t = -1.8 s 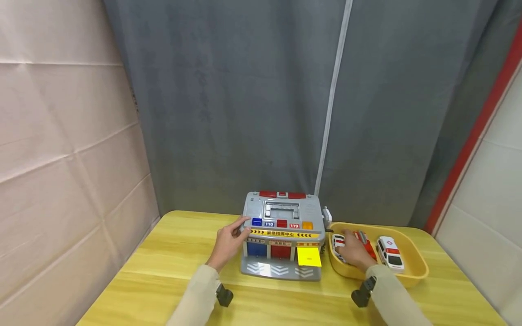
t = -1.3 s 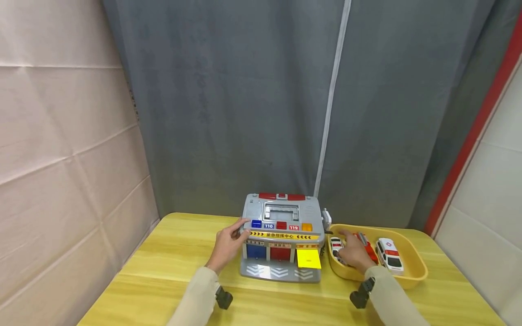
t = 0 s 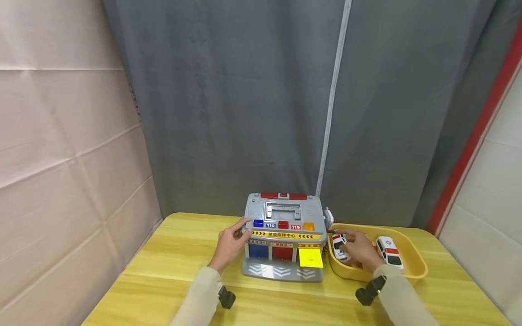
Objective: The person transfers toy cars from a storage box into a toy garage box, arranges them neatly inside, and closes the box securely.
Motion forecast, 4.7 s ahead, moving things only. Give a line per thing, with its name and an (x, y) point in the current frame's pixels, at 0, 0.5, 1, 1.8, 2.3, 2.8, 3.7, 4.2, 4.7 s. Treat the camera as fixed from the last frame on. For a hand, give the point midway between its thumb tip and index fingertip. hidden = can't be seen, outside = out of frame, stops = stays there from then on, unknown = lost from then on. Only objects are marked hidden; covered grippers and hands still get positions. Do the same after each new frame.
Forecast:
white toy police car: (340, 247) (344, 242) (343, 245) (345, 250) (342, 256) (339, 262) (332, 271) (327, 278) (319, 280)
right hand: (341, 242) (346, 237) (344, 239) (348, 245) (344, 252) (341, 257) (333, 267) (326, 272) (321, 273)

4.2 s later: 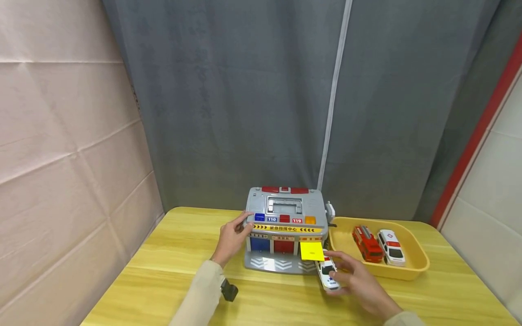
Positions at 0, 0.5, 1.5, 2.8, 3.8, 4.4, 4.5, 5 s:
white toy police car: (328, 272) (320, 273) (310, 268) hidden hidden hidden hidden hidden
right hand: (327, 266) (322, 267) (313, 261) (310, 260) (328, 244) (315, 232) stops

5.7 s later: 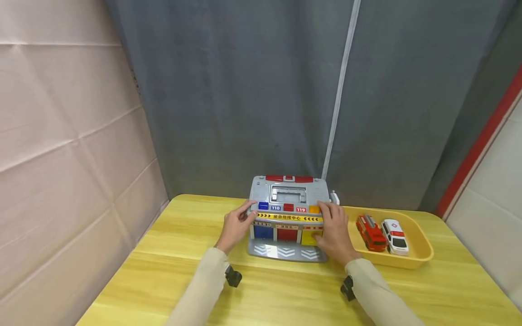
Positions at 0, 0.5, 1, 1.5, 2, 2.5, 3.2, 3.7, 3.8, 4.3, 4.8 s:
right hand: (315, 220) (315, 219) (315, 219) (314, 219) (309, 217) (294, 217) stops

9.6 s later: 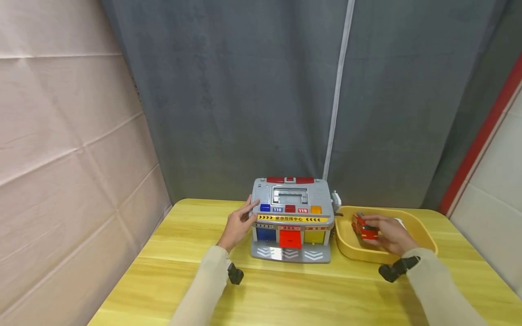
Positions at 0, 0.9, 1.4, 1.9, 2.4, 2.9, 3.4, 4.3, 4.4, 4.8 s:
red toy fire truck: (365, 226) (360, 223) (359, 224) (358, 230) (356, 235) (353, 238) (348, 246) (335, 254) (333, 255) (319, 260)
right hand: (364, 221) (362, 222) (360, 223) (360, 230) (360, 237) (357, 243) (352, 252) (341, 262) (337, 262) (323, 266)

